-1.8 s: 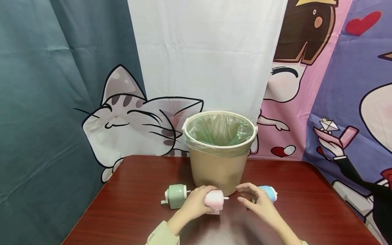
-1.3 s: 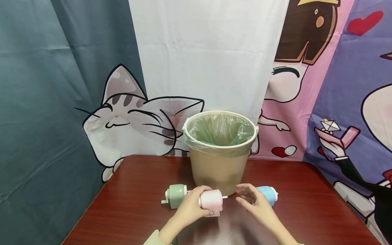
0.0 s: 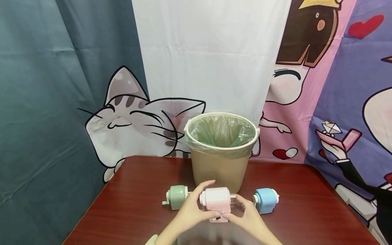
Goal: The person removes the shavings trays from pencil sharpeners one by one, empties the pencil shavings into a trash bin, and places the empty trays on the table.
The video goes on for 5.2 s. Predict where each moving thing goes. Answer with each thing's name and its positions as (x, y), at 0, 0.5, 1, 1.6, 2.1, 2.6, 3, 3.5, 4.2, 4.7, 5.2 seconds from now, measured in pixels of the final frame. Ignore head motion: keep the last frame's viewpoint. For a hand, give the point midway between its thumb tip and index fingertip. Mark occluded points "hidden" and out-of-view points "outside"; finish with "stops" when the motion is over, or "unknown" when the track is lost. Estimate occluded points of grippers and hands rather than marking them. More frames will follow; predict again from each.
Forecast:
left hand: (218, 199) (217, 203) (215, 204) (214, 204) (215, 203) (215, 204) (213, 204) stops

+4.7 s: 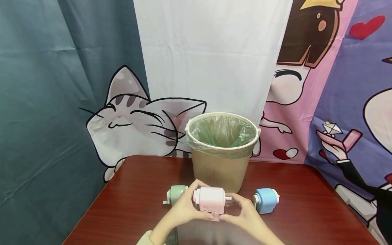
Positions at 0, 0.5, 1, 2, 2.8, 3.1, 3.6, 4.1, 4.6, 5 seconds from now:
pink pencil sharpener: (211, 203) (210, 202) (211, 203) (208, 204) (198, 198) (198, 198) (195, 197) (196, 198) (202, 198) (211, 204)
clear pink shavings tray: hidden hidden hidden (223, 208) (221, 203) (222, 204) (230, 201) (239, 199) (243, 199) (248, 199)
left hand: (212, 204) (211, 204) (211, 204) (209, 205) (199, 201) (199, 201) (196, 198) (197, 199) (202, 200) (211, 205)
right hand: (219, 208) (220, 208) (220, 207) (221, 209) (225, 204) (227, 204) (236, 201) (245, 199) (250, 199) (256, 199)

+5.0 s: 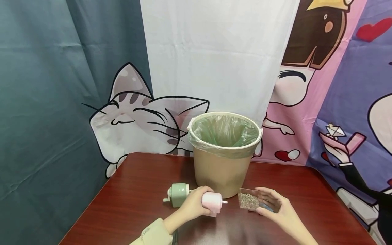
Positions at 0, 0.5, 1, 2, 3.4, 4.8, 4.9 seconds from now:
pink pencil sharpener: (211, 203) (217, 204) (220, 207) stops
clear pink shavings tray: (249, 199) (252, 200) (251, 201) (250, 201) (247, 196) (244, 159) (246, 149)
left hand: (212, 204) (217, 206) (221, 208) (223, 205) (194, 118) (191, 126) (191, 125)
right hand: (257, 200) (260, 202) (260, 202) (258, 202) (256, 197) (255, 156) (255, 147)

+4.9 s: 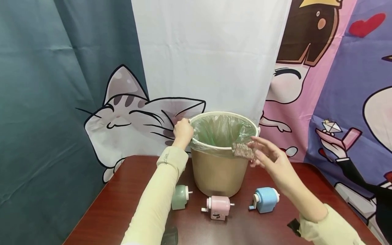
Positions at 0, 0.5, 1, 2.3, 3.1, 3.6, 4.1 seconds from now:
clear pink shavings tray: (244, 148) (236, 98) (225, 91) (227, 112) (224, 115) (235, 112) (237, 124)
right hand: (253, 145) (244, 94) (232, 84) (226, 111) (224, 120) (236, 115) (241, 124)

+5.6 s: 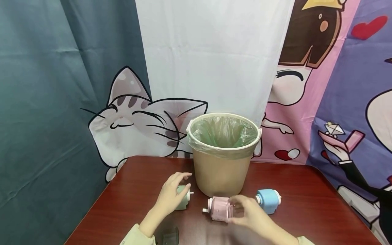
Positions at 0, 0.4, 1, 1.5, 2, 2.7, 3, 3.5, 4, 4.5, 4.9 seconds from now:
clear pink shavings tray: (223, 210) (219, 235) (219, 237) stops
left hand: (190, 181) (190, 185) (194, 189) (203, 191) (221, 195) (259, 190) (267, 188) (269, 195) (272, 201) (269, 204) (268, 203)
right hand: (227, 213) (226, 241) (226, 241) (226, 237) (247, 213) (276, 198) (281, 197) (284, 198) (281, 199) (283, 198) (286, 198)

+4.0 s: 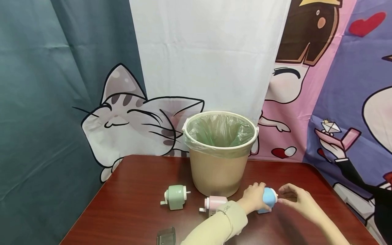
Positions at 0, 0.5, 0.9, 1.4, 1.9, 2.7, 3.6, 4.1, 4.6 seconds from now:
blue pencil sharpener: (265, 199) (265, 199) (265, 199) (265, 192) (255, 187) (227, 190) (215, 198) (216, 196) (215, 200)
left hand: (269, 200) (266, 203) (266, 202) (266, 193) (255, 187) (229, 188) (214, 195) (217, 196) (216, 201)
right hand: (279, 197) (281, 197) (283, 197) (285, 194) (277, 194) (249, 194) (222, 206) (223, 204) (222, 208)

